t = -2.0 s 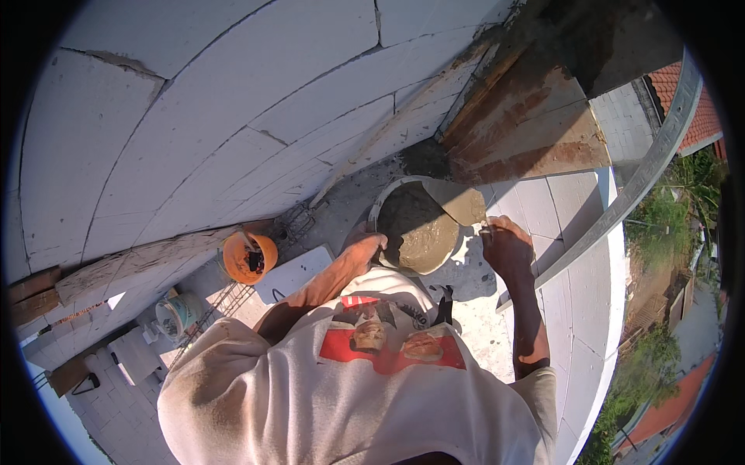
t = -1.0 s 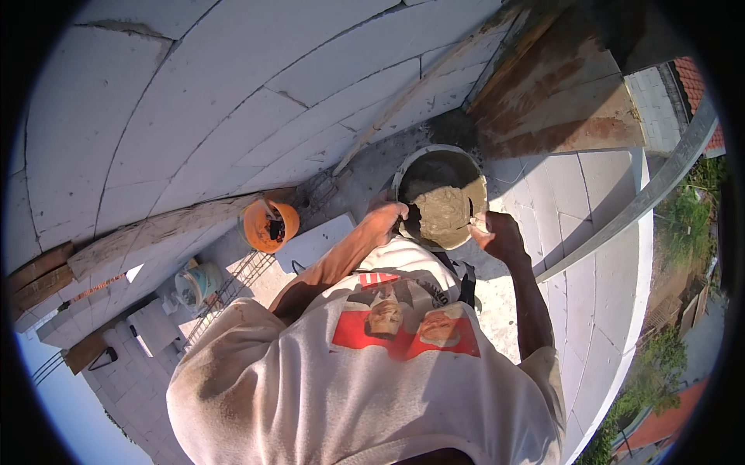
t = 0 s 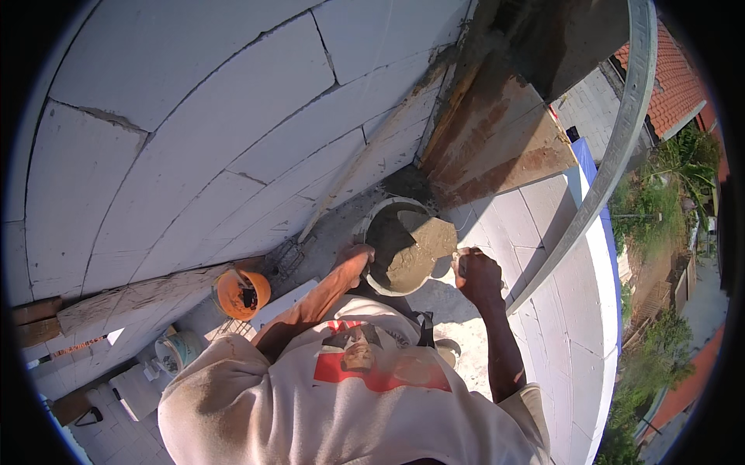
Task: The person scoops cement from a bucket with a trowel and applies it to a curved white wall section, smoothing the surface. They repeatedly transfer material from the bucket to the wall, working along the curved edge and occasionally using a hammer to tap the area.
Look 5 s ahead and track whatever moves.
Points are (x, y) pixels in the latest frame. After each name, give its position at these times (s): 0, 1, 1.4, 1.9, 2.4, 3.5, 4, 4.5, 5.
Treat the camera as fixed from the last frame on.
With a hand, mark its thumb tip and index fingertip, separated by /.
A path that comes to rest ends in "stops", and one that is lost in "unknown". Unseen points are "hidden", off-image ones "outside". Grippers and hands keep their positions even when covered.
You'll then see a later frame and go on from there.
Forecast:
white cement-stained bucket: (399, 246) (412, 251) (378, 252) (372, 249) (412, 251) (381, 230) (375, 237) (408, 242) (406, 241)
pointed trowel with wooden handle: (436, 238) (415, 259) (423, 217) (463, 119) (436, 262) (406, 214) (509, 89) (432, 251) (408, 266)
left hand: (371, 255)/(369, 251) (375, 253)/(374, 252) (346, 258)/(343, 260) (343, 257)/(343, 258) (382, 244)/(387, 250) (345, 235)/(346, 232) (343, 243)/(343, 242) (380, 240)/(378, 238) (373, 235)/(372, 228)
right hand: (458, 262)/(464, 253) (433, 279)/(440, 269) (468, 239)/(470, 229) (485, 163)/(488, 152) (453, 283)/(457, 278) (451, 234)/(457, 224) (522, 122)/(513, 120) (442, 270)/(449, 265) (424, 281)/(435, 278)

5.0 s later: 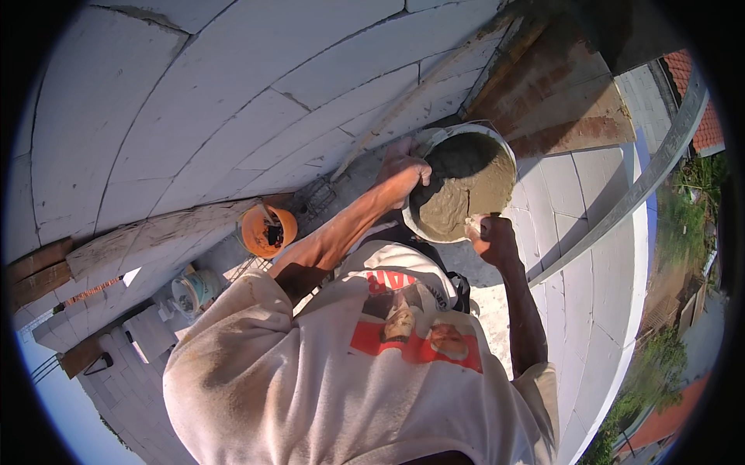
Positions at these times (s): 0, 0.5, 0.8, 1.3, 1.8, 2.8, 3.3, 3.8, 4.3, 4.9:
white cement-stained bucket: (460, 183) (425, 169) (414, 168) (433, 173) (469, 188) (424, 162) (440, 168) (480, 184) (469, 171) (429, 163)
pointed trowel with wooden handle: (454, 212) (446, 175) (551, 45) (518, 127) (480, 207) (541, 99) (525, 107) (483, 204) (458, 197) (593, 26)
left hand: (426, 172)/(425, 164) (378, 186)/(379, 176) (373, 186)/(374, 175) (398, 178)/(397, 171) (438, 182)/(436, 188) (382, 171)/(378, 163) (402, 166)/(398, 160) (448, 175)/(446, 165) (426, 162)/(424, 150) (383, 167)/(379, 159)
right hand: (469, 230)/(479, 228) (484, 203)/(489, 190) (595, 81)/(586, 87) (533, 170)/(541, 157) (487, 235)/(492, 230) (576, 116)/(568, 116) (541, 157)/(549, 142) (487, 231)/(497, 223) (476, 226)/(485, 216) (615, 66)/(601, 61)

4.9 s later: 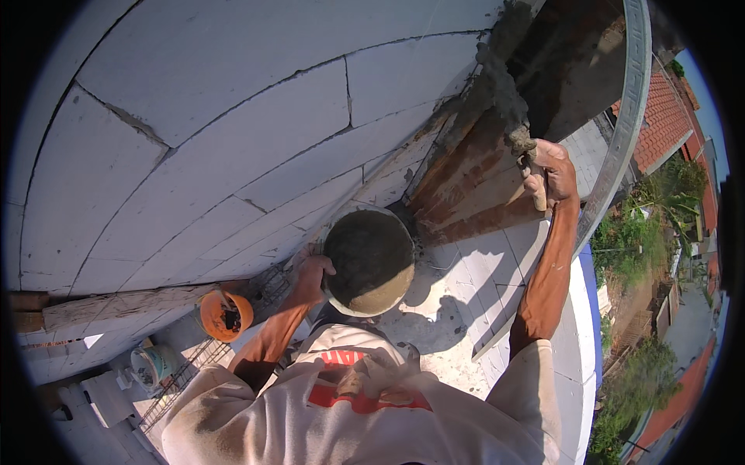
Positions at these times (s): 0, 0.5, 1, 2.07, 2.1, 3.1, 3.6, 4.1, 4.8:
white cement-stained bucket: (368, 262) (396, 266) (416, 279) (369, 265) (370, 264) (417, 271) (378, 250) (369, 258) (419, 266)
pointed trowel with wooden handle: (512, 119) (431, 260) (415, 291) (522, 115) (516, 120) (409, 291) (399, 253) (521, 130) (451, 259)
left hand: (327, 268)/(324, 260) (367, 264)/(362, 257) (382, 281)/(376, 271) (331, 267)/(327, 262) (332, 266)/(329, 261) (380, 277)/(380, 270) (343, 240)/(339, 233) (335, 260)/(328, 247) (381, 256)/(379, 246)
right hand: (530, 153)/(519, 150) (451, 284)/(453, 276) (418, 311)/(426, 301) (539, 143)/(525, 141) (532, 151)/(518, 149) (413, 312)/(423, 298) (433, 283)/(441, 272) (529, 170)/(517, 159) (447, 288)/(450, 277)

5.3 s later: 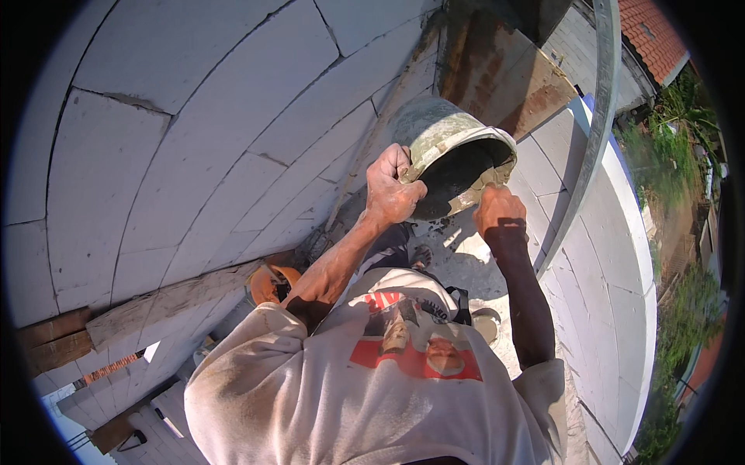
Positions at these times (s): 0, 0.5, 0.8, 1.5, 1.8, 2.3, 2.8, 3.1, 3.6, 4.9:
white cement-stained bucket: (452, 157) (456, 169) (432, 164) (424, 173) (463, 159) (482, 157) (470, 173) (454, 161) (427, 174) (474, 119)
pointed trowel with wooden handle: (483, 184) (448, 189) (436, 175) (483, 57) (497, 157) (504, 184) (456, 198) (444, 191) (496, 89) (496, 145)
left hand: (418, 185)/(398, 175) (406, 185)/(410, 186) (383, 177)/(377, 164) (387, 182)/(380, 178) (422, 161)/(419, 157) (444, 180)/(428, 168) (431, 179)/(422, 165) (414, 150)/(407, 154) (396, 173)/(393, 164) (439, 104)/(437, 89)
right hand: (485, 206)/(491, 200) (456, 215)/(464, 203) (472, 206)/(474, 191) (508, 105)/(501, 100) (500, 193)/(503, 180) (504, 202)/(508, 191) (464, 224)/(470, 212) (467, 220)/(475, 213) (524, 130)/(516, 135) (487, 180)/(494, 164)

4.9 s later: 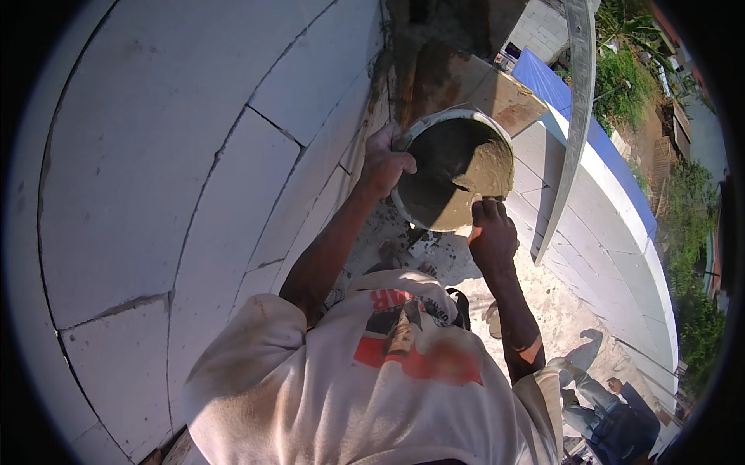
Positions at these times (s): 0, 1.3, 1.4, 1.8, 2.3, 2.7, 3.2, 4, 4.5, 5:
white cement-stained bucket: (453, 171) (455, 196) (452, 195) (416, 189) (409, 222) (413, 228) (493, 314) hidden hidden hidden
pointed trowel with wooden handle: (477, 181) (436, 213) (432, 211) (446, 179) (501, 2) (468, 238) (432, 371) (518, 295) (462, 117) (472, 69)
left hand: (415, 165)/(407, 149) (413, 204)/(400, 188) (414, 200)/(401, 187) (383, 186)/(379, 189) (388, 221)/(385, 215) (398, 226)/(394, 223) (484, 304)/(480, 299) (405, 266)/(401, 261) (359, 260)/(358, 259) (374, 233)/(369, 236)
right hand: (478, 219)/(481, 201) (446, 246)/(449, 252) (444, 247)/(447, 254) (474, 229)/(465, 228) (495, 72)/(506, 50) (460, 273)/(467, 269) (417, 373)/(417, 376) (506, 325)/(507, 327) (481, 135)/(483, 146) (494, 85)/(496, 96)

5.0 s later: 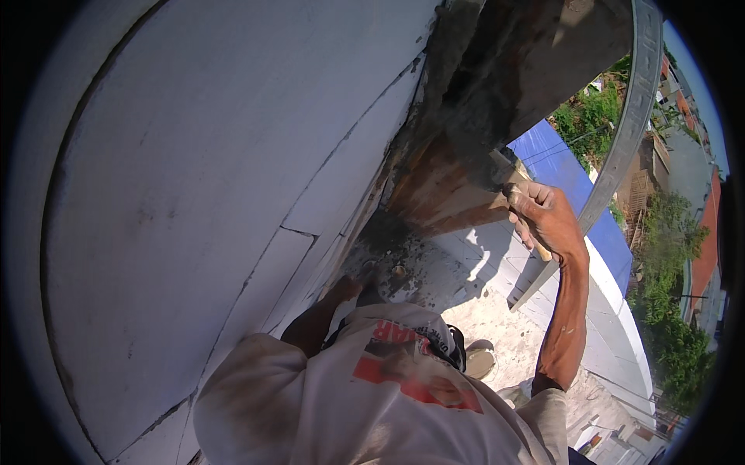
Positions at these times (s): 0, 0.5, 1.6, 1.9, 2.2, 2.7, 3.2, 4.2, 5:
pointed trowel with wooden handle: (498, 177) (540, 157) (529, 128) (521, 121) (520, 135) (510, 94) (513, 88) (506, 95) (508, 83)
right hand: (516, 198)/(515, 208) (554, 191)/(555, 187) (548, 150)/(550, 153) (530, 126)/(532, 127) (540, 133)/(539, 128) (529, 104)/(525, 89) (534, 97)/(530, 86) stops

